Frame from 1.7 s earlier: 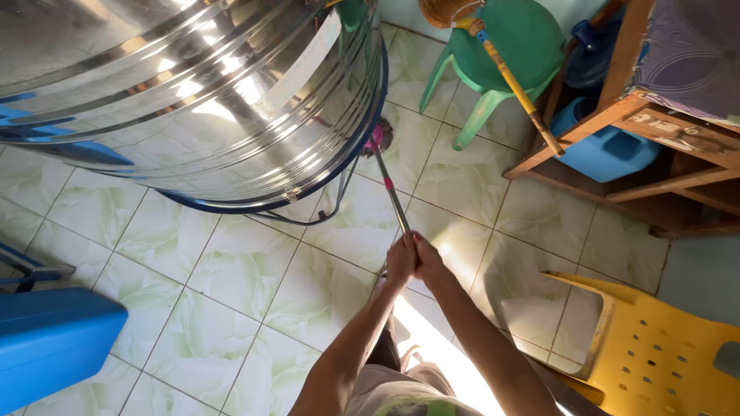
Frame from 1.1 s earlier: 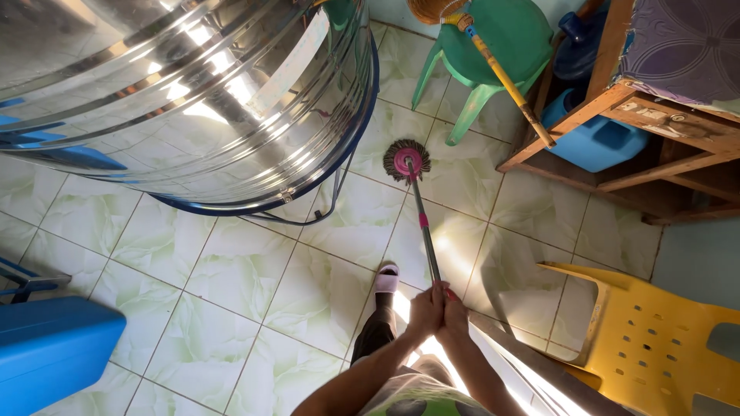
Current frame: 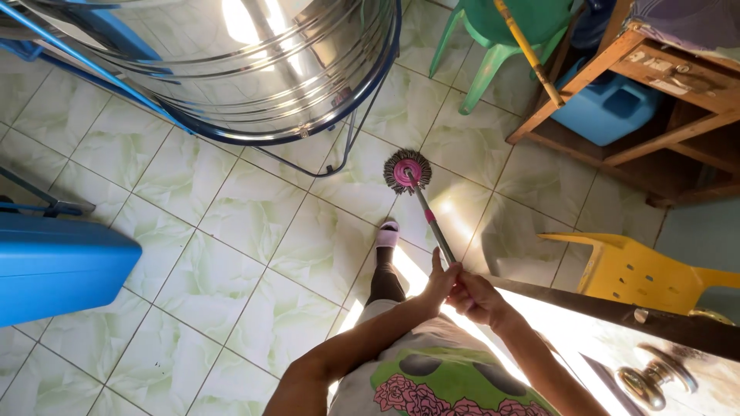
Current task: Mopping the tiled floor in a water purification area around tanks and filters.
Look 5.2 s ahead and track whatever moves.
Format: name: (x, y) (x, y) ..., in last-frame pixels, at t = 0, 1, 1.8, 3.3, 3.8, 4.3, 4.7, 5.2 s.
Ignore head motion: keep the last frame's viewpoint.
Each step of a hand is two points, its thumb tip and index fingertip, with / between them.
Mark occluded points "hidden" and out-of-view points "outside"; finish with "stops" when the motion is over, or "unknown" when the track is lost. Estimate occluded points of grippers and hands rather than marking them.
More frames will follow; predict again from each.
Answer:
spin mop with pink head and metal handle: (429, 215) (401, 165) (394, 242) (293, 214) (296, 185) (285, 170) (276, 188) (272, 203)
left hand: (457, 265)/(445, 248) (431, 208)/(435, 221) (433, 267)/(440, 271) (353, 238)/(358, 249) (323, 222)/(329, 223) (310, 215)/(312, 214) (288, 238)/(295, 240) (277, 258)/(283, 259)
right hand: (456, 268)/(455, 280) (433, 218)/(426, 228) (432, 288)/(429, 285) (341, 270)/(341, 255) (332, 226)/(327, 221) (308, 215)/(304, 211) (293, 238)/(289, 236) (289, 255)/(281, 256)

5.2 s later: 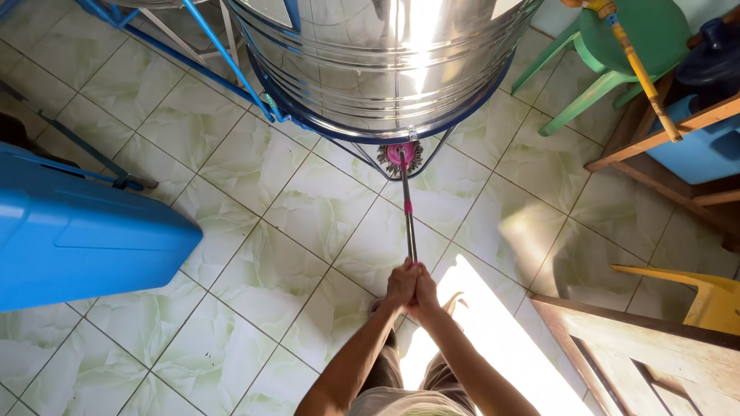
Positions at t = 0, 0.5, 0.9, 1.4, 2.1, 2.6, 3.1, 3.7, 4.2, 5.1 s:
spin mop with pink head and metal handle: (408, 208) (412, 205) (413, 201) (403, 205) (396, 157) (392, 170) (415, 200) (426, 205) (399, 201) (402, 178)
left hand: (417, 266)/(415, 267) (414, 260)/(414, 264) (405, 258)/(406, 263) (394, 267)/(397, 259) (406, 204)/(404, 200) (414, 218)/(407, 213) (434, 263)/(430, 258) (462, 260)/(458, 259) (414, 262)/(411, 253) (418, 219)/(422, 225)
right hand: (418, 264)/(410, 264) (414, 262)/(409, 255) (403, 260)/(402, 250) (396, 267)/(396, 259) (407, 207)/(404, 201) (413, 218)/(410, 215) (434, 266)/(428, 259) (454, 267)/(450, 258) (411, 261)/(419, 251) (417, 221)/(411, 220)

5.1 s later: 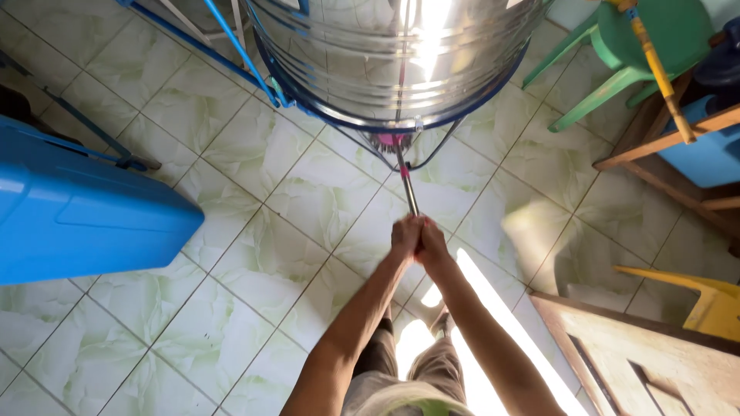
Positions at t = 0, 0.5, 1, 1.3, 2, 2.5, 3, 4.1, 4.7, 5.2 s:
spin mop with pink head and metal handle: (405, 173) (417, 185) (424, 170) (423, 171) (387, 154) (396, 195) (423, 261) (390, 284) (328, 214) (276, 163)
left hand: (419, 216)/(422, 222) (430, 238)/(426, 244) (419, 216)/(417, 224) (416, 213)/(420, 214) (404, 197)/(407, 196) (435, 231)/(435, 236) (470, 285)/(478, 284) (427, 306)/(436, 302) (352, 255)/(357, 246) (283, 207)/(291, 199)
right hand: (418, 218)/(412, 216) (425, 239)/(418, 233) (415, 214)/(412, 210) (412, 219)/(410, 217) (404, 199)/(406, 192) (419, 255)/(423, 242) (465, 327)/(466, 322) (424, 326)/(422, 323) (344, 261)/(349, 249) (302, 220)/(307, 209)

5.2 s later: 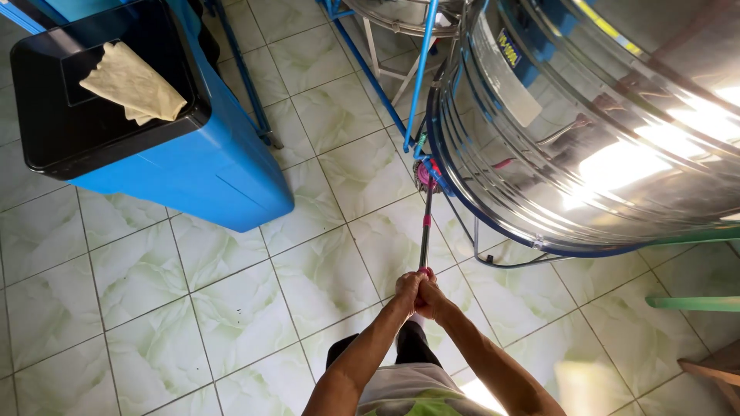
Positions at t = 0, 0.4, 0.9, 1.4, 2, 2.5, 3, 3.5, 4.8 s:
spin mop with pink head and metal handle: (427, 221) (381, 222) (327, 211) (337, 173) (331, 173) (348, 190) (384, 185) (393, 194) (343, 124)
left hand: (426, 268)/(433, 264) (365, 278)/(372, 273) (309, 262)/(313, 260) (299, 212)/(300, 216) (286, 209)/(297, 209) (301, 233)/(309, 227) (341, 227)/(347, 219) (350, 240)/(355, 230) (324, 168)/(324, 171)
right hand: (415, 276)/(421, 267) (362, 276)/(368, 272) (313, 252)/(308, 251) (314, 222)/(313, 219) (284, 216)/(296, 215) (298, 237)/(307, 238) (337, 231)/(346, 230) (347, 243)/(355, 241) (326, 171)/(328, 170)

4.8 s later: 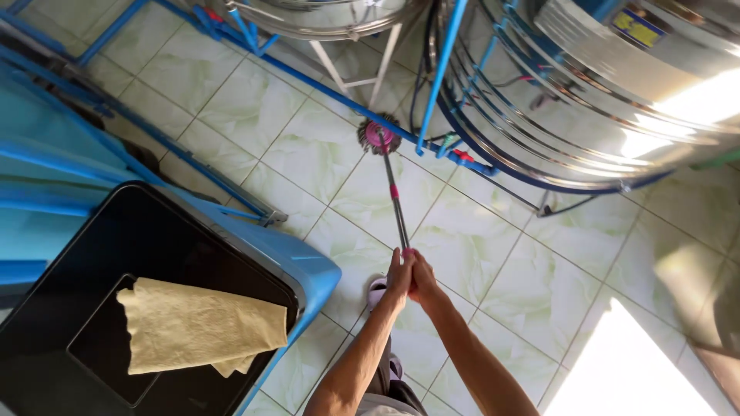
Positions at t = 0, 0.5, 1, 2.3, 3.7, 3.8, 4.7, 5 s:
spin mop with pink head and metal handle: (393, 192) (401, 207) (431, 254) (337, 108) (229, 27) (237, 33) (242, 36) (211, 20)
left hand: (409, 251)/(399, 248) (426, 275)/(435, 283) (474, 289)/(484, 299) (370, 116)/(371, 121) (267, 50)/(262, 63) (280, 59)/(274, 71) (289, 55)/(289, 66) (256, 32)/(256, 45)
right hand: (410, 252)/(407, 247) (427, 271)/(424, 264) (482, 300)/(485, 297) (371, 127)/(378, 130) (277, 68)/(271, 74) (283, 68)/(277, 75) (284, 56)/(286, 63) (256, 38)/(256, 43)

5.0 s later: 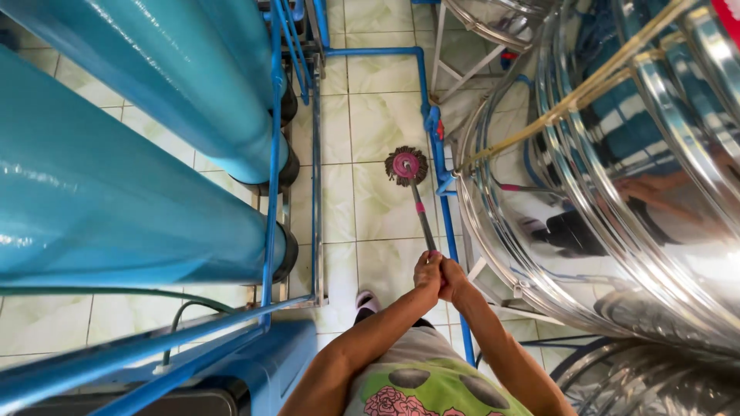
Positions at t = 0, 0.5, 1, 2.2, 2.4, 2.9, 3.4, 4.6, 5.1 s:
spin mop with pink head and metal handle: (420, 208) (406, 143) (398, 72) (395, 58) (395, 49) (393, 21) outside outside outside
left hand: (439, 256)/(430, 252) (417, 174)/(415, 177) (409, 101)/(412, 103) (410, 86)/(409, 89) (409, 72)/(409, 75) (397, 56)/(397, 62) outside outside outside
right hand: (434, 257)/(430, 263) (416, 181)/(416, 186) (410, 115)/(408, 118) (406, 110)/(409, 111) (405, 91)/(405, 91) (394, 64)/(397, 63) outside outside outside

